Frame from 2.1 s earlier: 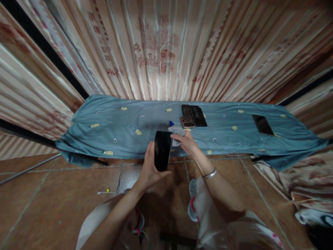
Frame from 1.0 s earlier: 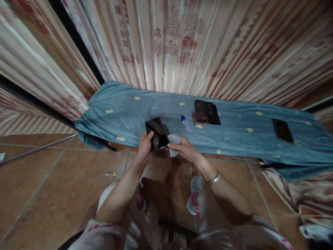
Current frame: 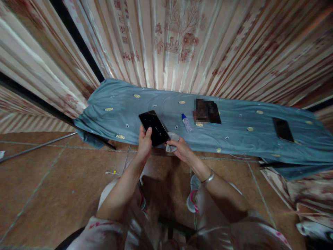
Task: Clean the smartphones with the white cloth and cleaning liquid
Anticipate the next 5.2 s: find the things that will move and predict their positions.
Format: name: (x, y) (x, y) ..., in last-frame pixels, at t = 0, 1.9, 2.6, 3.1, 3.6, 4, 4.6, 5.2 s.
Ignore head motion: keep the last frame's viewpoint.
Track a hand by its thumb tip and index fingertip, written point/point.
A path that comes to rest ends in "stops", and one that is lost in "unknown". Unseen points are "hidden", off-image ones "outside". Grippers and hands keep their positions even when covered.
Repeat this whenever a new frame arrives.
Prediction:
teal-backed smartphone: (154, 128) (167, 138) (166, 144) (166, 145) (171, 142) (178, 133) stops
white cloth: (172, 142) (180, 139) (179, 141) (179, 141) (182, 143) (189, 141) stops
left hand: (152, 127)/(149, 123) (160, 130)/(162, 131) (159, 129)/(158, 129) (158, 129)/(158, 130) (164, 133)/(163, 134) (170, 146)/(169, 140) stops
right hand: (166, 142)/(167, 137) (173, 132)/(174, 132) (169, 136)/(170, 135) (170, 137)/(172, 136) (174, 133)/(176, 132) (184, 127)/(184, 127) (183, 128)/(181, 128) (182, 127)/(180, 128)

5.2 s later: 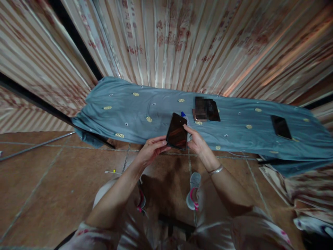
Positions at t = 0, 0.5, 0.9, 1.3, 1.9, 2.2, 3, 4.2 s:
teal-backed smartphone: (177, 131) (174, 134) (174, 133) (174, 131) (168, 127) (165, 124) (165, 126) (158, 130)
white cloth: (189, 138) (186, 138) (186, 138) (184, 138) (179, 133) (176, 134) (179, 137) (175, 119)
translucent phone case: hidden hidden hidden hidden (169, 133) (166, 132) (169, 133) (165, 112)
left hand: (168, 143)/(169, 138) (167, 143)/(163, 134) (161, 141)/(163, 140) (163, 139)/(165, 136) (161, 135)/(160, 136) (160, 133)/(158, 134) (160, 134)/(156, 134) (156, 139)/(150, 136)
right hand: (182, 125)/(180, 125) (180, 126)/(180, 127) (179, 127)/(179, 126) (179, 125)/(179, 125) (169, 134)/(168, 130) (165, 140)/(164, 135) (173, 139)/(173, 136) (169, 117)/(172, 121)

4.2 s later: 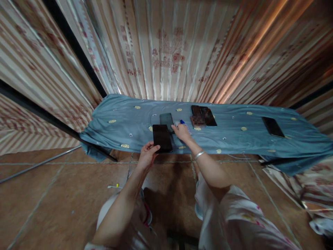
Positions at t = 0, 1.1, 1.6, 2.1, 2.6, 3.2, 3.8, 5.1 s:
teal-backed smartphone: (162, 138) (169, 145) (169, 146) (172, 148) (171, 144) (171, 145) (172, 147) (173, 140)
white cloth: (176, 127) (185, 123) (167, 135) (170, 138) (169, 137) (166, 137) (167, 135) (176, 126)
left hand: (161, 146)/(155, 144) (169, 153)/(169, 142) (163, 144)/(169, 140) (167, 145)/(173, 144) (161, 142)/(170, 141) (166, 144)/(171, 144) (168, 143)/(172, 145) (166, 138)/(174, 139)
right hand: (171, 126)/(174, 129) (185, 119)/(180, 118) (173, 135)/(168, 126) (174, 138)/(170, 137) (175, 141)/(168, 136) (173, 144)/(164, 137) (173, 142)/(164, 135) (178, 130)/(175, 123)

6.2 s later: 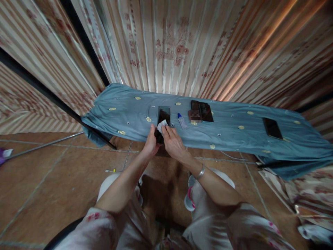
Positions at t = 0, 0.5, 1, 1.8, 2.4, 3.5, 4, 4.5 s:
teal-backed smartphone: (162, 128) (164, 131) (159, 125) (152, 122) (160, 127) (165, 136) (164, 129) (163, 133)
white cloth: (162, 126) (163, 124) (154, 131) (158, 133) (165, 127) (168, 121) (161, 127) (169, 122)
left hand: (153, 125)/(165, 126) (157, 127)/(168, 126) (145, 122)/(160, 125) (140, 121)/(154, 118) (152, 127)/(161, 124) (161, 132)/(168, 133) (155, 129)/(163, 128) (155, 129)/(166, 128)
right hand: (166, 137)/(162, 126) (167, 135)/(161, 125) (158, 143)/(149, 135) (159, 147)/(154, 136) (163, 139)/(165, 123) (165, 134)/(165, 121) (158, 142)/(156, 129) (165, 134)/(166, 120)

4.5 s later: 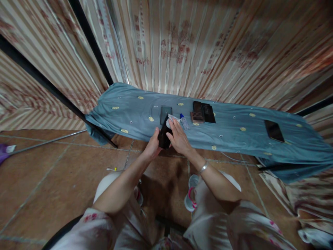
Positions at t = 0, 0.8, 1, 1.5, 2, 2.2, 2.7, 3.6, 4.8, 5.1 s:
teal-backed smartphone: (165, 133) (163, 127) (161, 125) (156, 123) (162, 126) (164, 128) (168, 132) (170, 124) (160, 119) (160, 118)
white cloth: (171, 122) (160, 131) (157, 133) (158, 132) (166, 128) (167, 128) (166, 125) (179, 115) (168, 126) (166, 126)
left hand: (158, 128)/(169, 127) (150, 125)/(164, 126) (146, 125)/(164, 125) (145, 122)/(156, 118) (152, 125)/(163, 124) (152, 126)/(165, 127) (157, 128)/(171, 128) (162, 123)/(171, 122) (155, 117)/(164, 115) (159, 118)/(163, 116)
right hand: (167, 133)/(168, 119) (155, 148)/(154, 132) (153, 153)/(151, 136) (155, 151)/(153, 136) (163, 141)/(161, 128) (163, 142)/(160, 129) (163, 140)/(159, 129) (176, 122)/(176, 113) (170, 131)/(163, 125) (168, 129)/(165, 118)

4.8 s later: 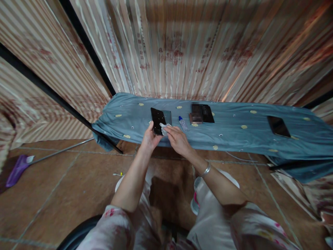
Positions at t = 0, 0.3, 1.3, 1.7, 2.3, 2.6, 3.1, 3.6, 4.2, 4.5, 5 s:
teal-backed smartphone: (158, 122) (158, 122) (160, 123) (169, 135) (169, 130) (169, 129) (172, 127) (172, 126) (171, 128) stops
white cloth: (165, 128) (163, 129) (162, 130) (170, 122) (173, 121) (172, 124) (178, 125) (177, 129) (180, 131) stops
left hand: (153, 121)/(161, 118) (157, 122)/(161, 120) (155, 123)/(164, 121) (165, 131)/(172, 129) (165, 128)/(170, 127) (169, 130)/(170, 126) (174, 135)/(173, 127) (174, 135)/(169, 124) (159, 124)/(158, 121) (156, 127)/(169, 130) (160, 130)/(179, 137)
right hand: (168, 133)/(161, 128) (165, 132)/(162, 121) (165, 136)/(158, 129) (171, 128)/(166, 120) (175, 127)/(171, 121) (170, 128)/(167, 125) (172, 127)/(174, 129) (173, 127)/(176, 130) (176, 126)/(180, 128) stops

